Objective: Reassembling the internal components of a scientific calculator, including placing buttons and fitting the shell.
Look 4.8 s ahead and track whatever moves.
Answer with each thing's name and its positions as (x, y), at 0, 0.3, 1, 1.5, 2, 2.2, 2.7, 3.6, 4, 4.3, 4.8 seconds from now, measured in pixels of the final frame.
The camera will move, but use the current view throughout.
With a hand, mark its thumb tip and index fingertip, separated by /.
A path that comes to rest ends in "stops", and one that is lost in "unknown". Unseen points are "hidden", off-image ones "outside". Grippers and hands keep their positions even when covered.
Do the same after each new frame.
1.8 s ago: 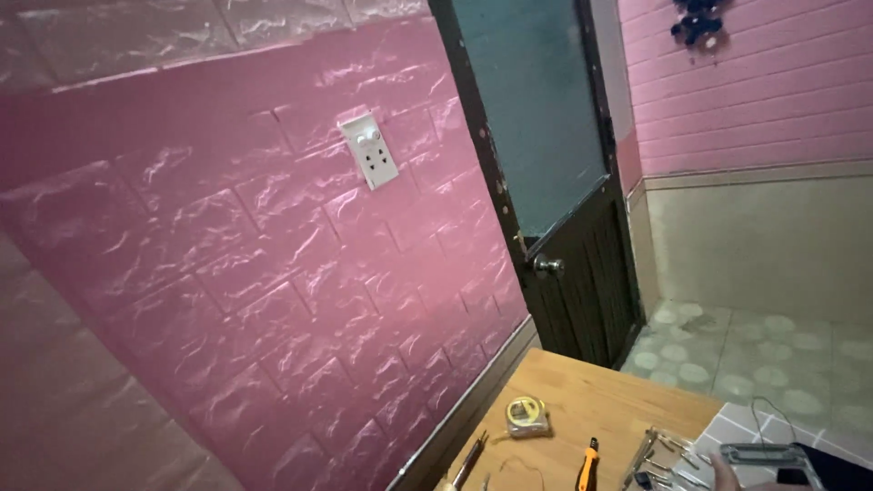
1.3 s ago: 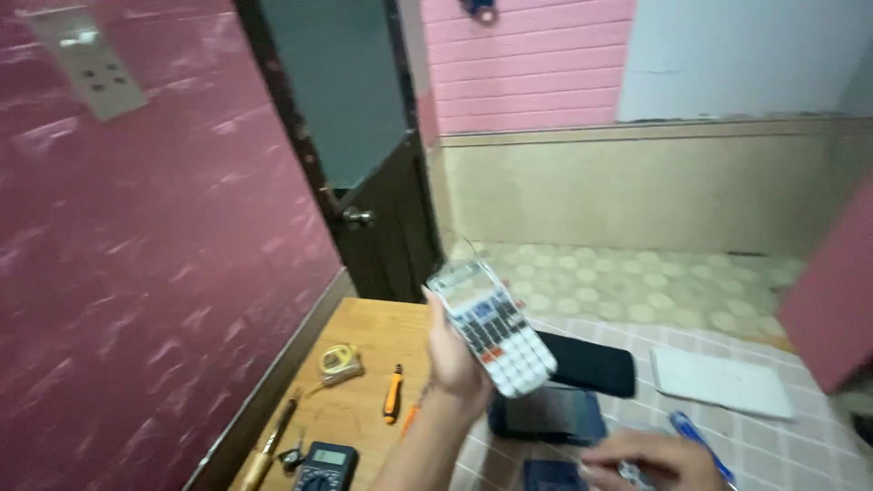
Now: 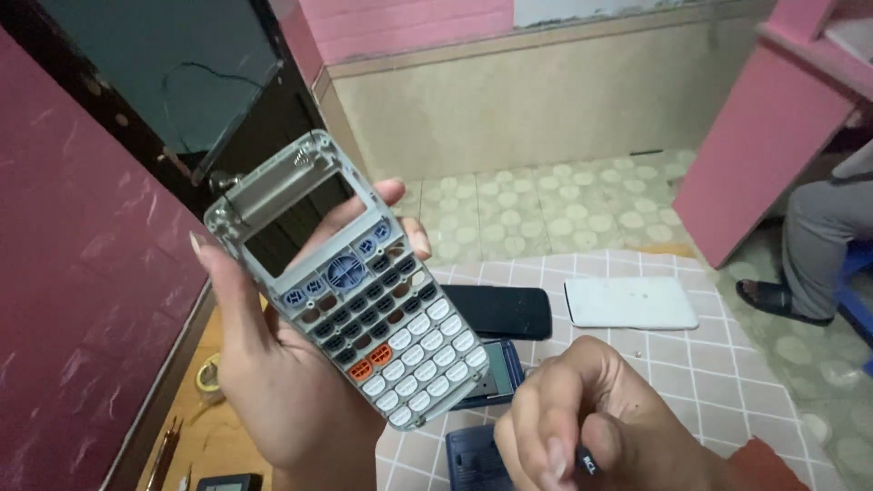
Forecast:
calculator front shell with keys: (346, 284) (376, 278) (428, 347) (451, 398) (462, 405) (462, 406) (470, 412) (467, 417) stops
small black calculator button: (587, 462) (596, 472) hidden hidden hidden hidden (610, 433) (634, 433) (641, 446) (642, 445) (611, 452)
left hand: (202, 251)/(384, 199) (247, 243)/(428, 202) (365, 304)/(429, 268) (401, 365)/(478, 369) (413, 368)/(495, 377) (411, 366)/(497, 374) (426, 359)/(517, 372) (415, 371)/(509, 378) (410, 364)/(508, 371) (414, 368)/(510, 378) (422, 370)/(511, 382)
right hand: (595, 437)/(565, 469) (603, 431)/(577, 478) (601, 433)/(614, 430) (625, 419)/(618, 418) (628, 425)/(643, 445) (633, 429)/(634, 433) (625, 420)/(614, 427) (630, 426)/(623, 434) (638, 426)/(638, 440) (636, 430)/(632, 451) (609, 426)/(602, 449)

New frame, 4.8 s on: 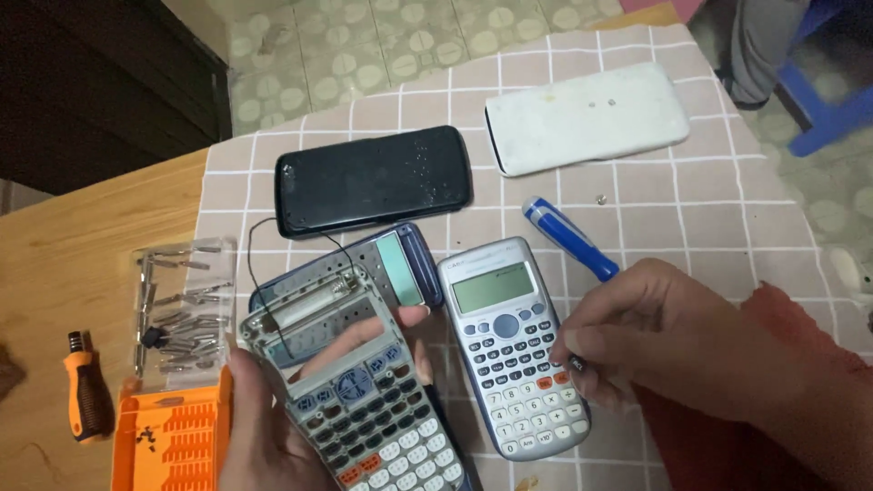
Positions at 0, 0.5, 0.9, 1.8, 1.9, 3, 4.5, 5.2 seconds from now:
calculator front shell with keys: (355, 391) (360, 391) (355, 396) (361, 403) (366, 405) (352, 408) (362, 409) (377, 411)
small black calculator button: (576, 363) (580, 369) (538, 373) (421, 384) (399, 386) hidden hidden hidden
left hand: (249, 333)/(414, 310) (269, 366)/(295, 327) (245, 337)/(421, 306) (259, 331)/(417, 314) (263, 333)/(418, 316) (247, 337)/(404, 314) (256, 342)/(421, 324) (272, 337)/(427, 322)
right hand: (572, 327)/(563, 357) (576, 346)/(560, 372) (556, 379)/(544, 363) (409, 402)/(398, 388) (407, 400)/(410, 400) outside/(445, 417) (468, 407)/(441, 366) (407, 446)/(421, 374)

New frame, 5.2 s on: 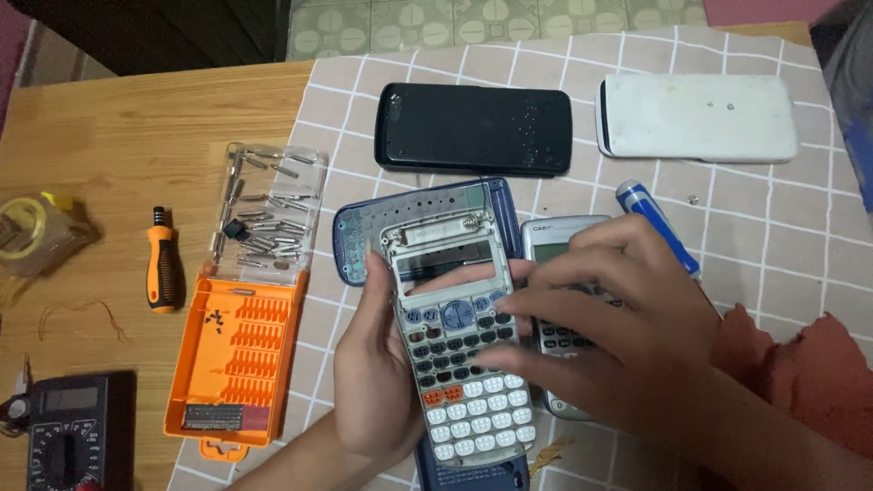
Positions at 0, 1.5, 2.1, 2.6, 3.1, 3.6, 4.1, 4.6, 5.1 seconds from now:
calculator front shell with keys: (457, 336) (317, 245) (369, 264) (417, 279) (431, 310) (438, 315) (430, 309) (437, 308) (439, 307)
small black calculator button: hidden hidden (618, 487) (603, 437) hidden hidden hidden (471, 343) hidden
left hand: (371, 247)/(519, 266) (194, 192)/(347, 163) (260, 200)/(429, 199) (315, 213)/(458, 211) (338, 220)/(515, 243) (349, 223)/(514, 248) (345, 219)/(506, 240) (355, 225)/(499, 248) (355, 231)/(489, 245)
right hand: (481, 372)/(513, 309) (477, 371)/(468, 349) (606, 430)/(585, 478) (608, 414)/(610, 420) (652, 341)/(645, 361) (476, 413)/(510, 364) (494, 401)/(491, 333) (472, 357)/(487, 328) (451, 331)/(488, 317)

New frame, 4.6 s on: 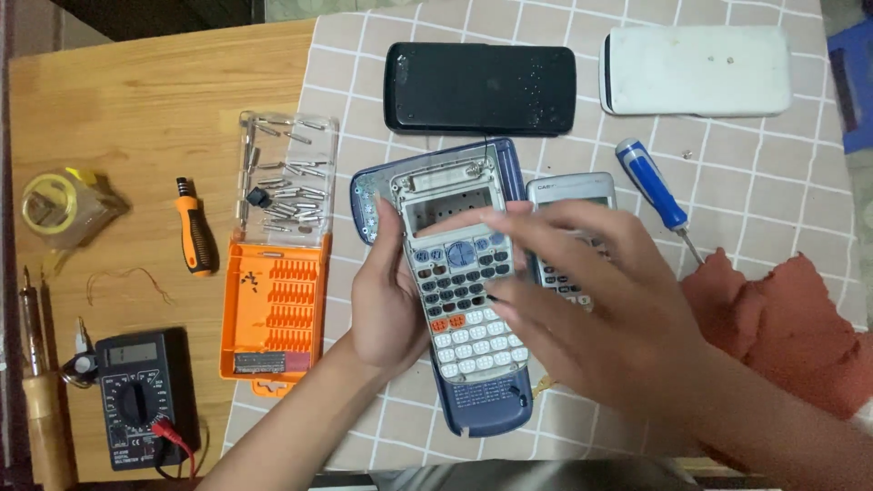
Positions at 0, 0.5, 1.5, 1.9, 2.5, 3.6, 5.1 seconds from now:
calculator front shell with keys: (460, 267) (461, 266) (455, 265) (455, 265) (458, 264) (458, 264) (416, 240)
left hand: (382, 195)/(514, 212) (383, 201)/(504, 209) (373, 197)/(505, 203) (376, 200)/(499, 200) (376, 194)/(515, 208) (379, 195)/(522, 206) (329, 186)/(462, 178)
right hand: (492, 307)/(507, 283) (473, 286)/(506, 274) (485, 348)/(496, 287) (471, 306)/(480, 274) (487, 263)/(497, 257) (525, 276)/(519, 252) (543, 378)/(552, 370)

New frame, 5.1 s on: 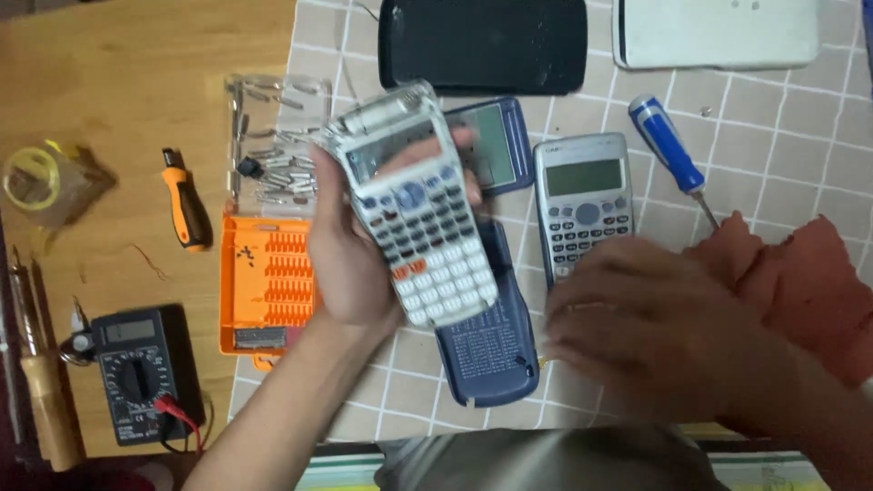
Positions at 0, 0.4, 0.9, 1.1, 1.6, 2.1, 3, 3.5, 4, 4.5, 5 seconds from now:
calculator front shell with keys: (411, 207) (379, 190) (372, 189) (392, 200) (422, 219) (435, 209) (463, 214) (464, 220) (455, 225) (485, 219) (471, 227)
small black calculator button: hidden hidden hidden hidden (570, 352) (581, 353) (774, 290) (759, 287) (726, 293) (736, 292) (740, 290)
left hand: (314, 150)/(459, 139) (275, 145)/(427, 123) (266, 148)/(416, 129) (285, 146)/(440, 134) (323, 150)/(485, 154) (343, 142)/(494, 150) (382, 147)/(524, 164) (378, 155)/(516, 164) (392, 154)/(490, 164) (439, 148)/(519, 160) (408, 158)/(505, 167)
right hand: (547, 350)/(555, 341) (526, 406)/(519, 362) (496, 348)/(497, 330) (515, 344)/(508, 325) (571, 354)/(566, 341) (616, 342)/(595, 360) (773, 274)/(775, 290) (774, 276)/(758, 287) (741, 282)/(752, 302) (741, 274)/(729, 266) (746, 269)/(733, 295)

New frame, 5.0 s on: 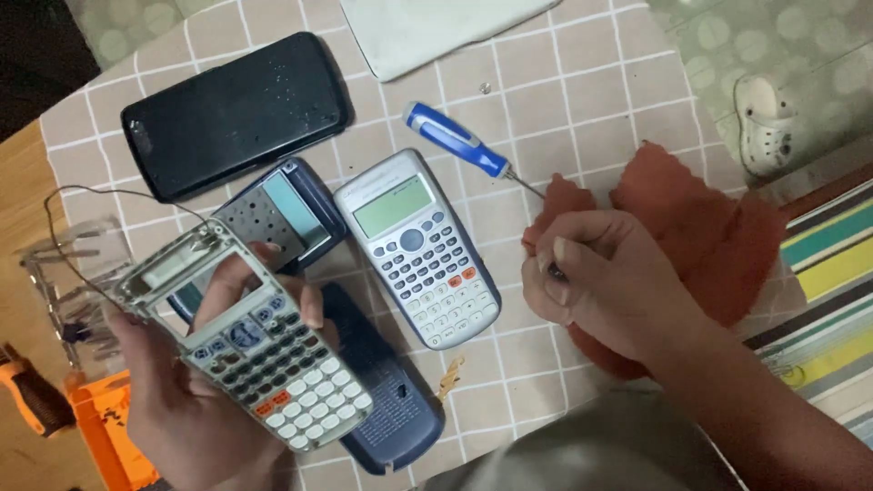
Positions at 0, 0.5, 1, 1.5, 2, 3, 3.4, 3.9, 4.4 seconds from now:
calculator front shell with keys: (245, 337) (240, 333) (236, 339) (220, 356) (237, 345) (266, 355) (253, 353) (117, 355) (125, 345)
small black calculator button: (557, 273) (443, 402) (413, 394) hidden hidden (226, 383) hidden hidden hidden
left hand: (111, 317)/(271, 253) (104, 316)/(264, 251) (98, 319)/(270, 254) (87, 329)/(247, 269) (105, 318)/(273, 254) (125, 322)/(242, 234) (123, 322)/(227, 243) outside/(85, 268) outside/(98, 262)
right hand: (552, 251)/(555, 280) (429, 379)/(438, 392) (417, 406)/(415, 401) (442, 280)/(427, 247) (422, 173)/(440, 164) (231, 404)/(215, 381) (269, 455)/(221, 377) (394, 426)/(371, 406) (392, 407)/(381, 387)

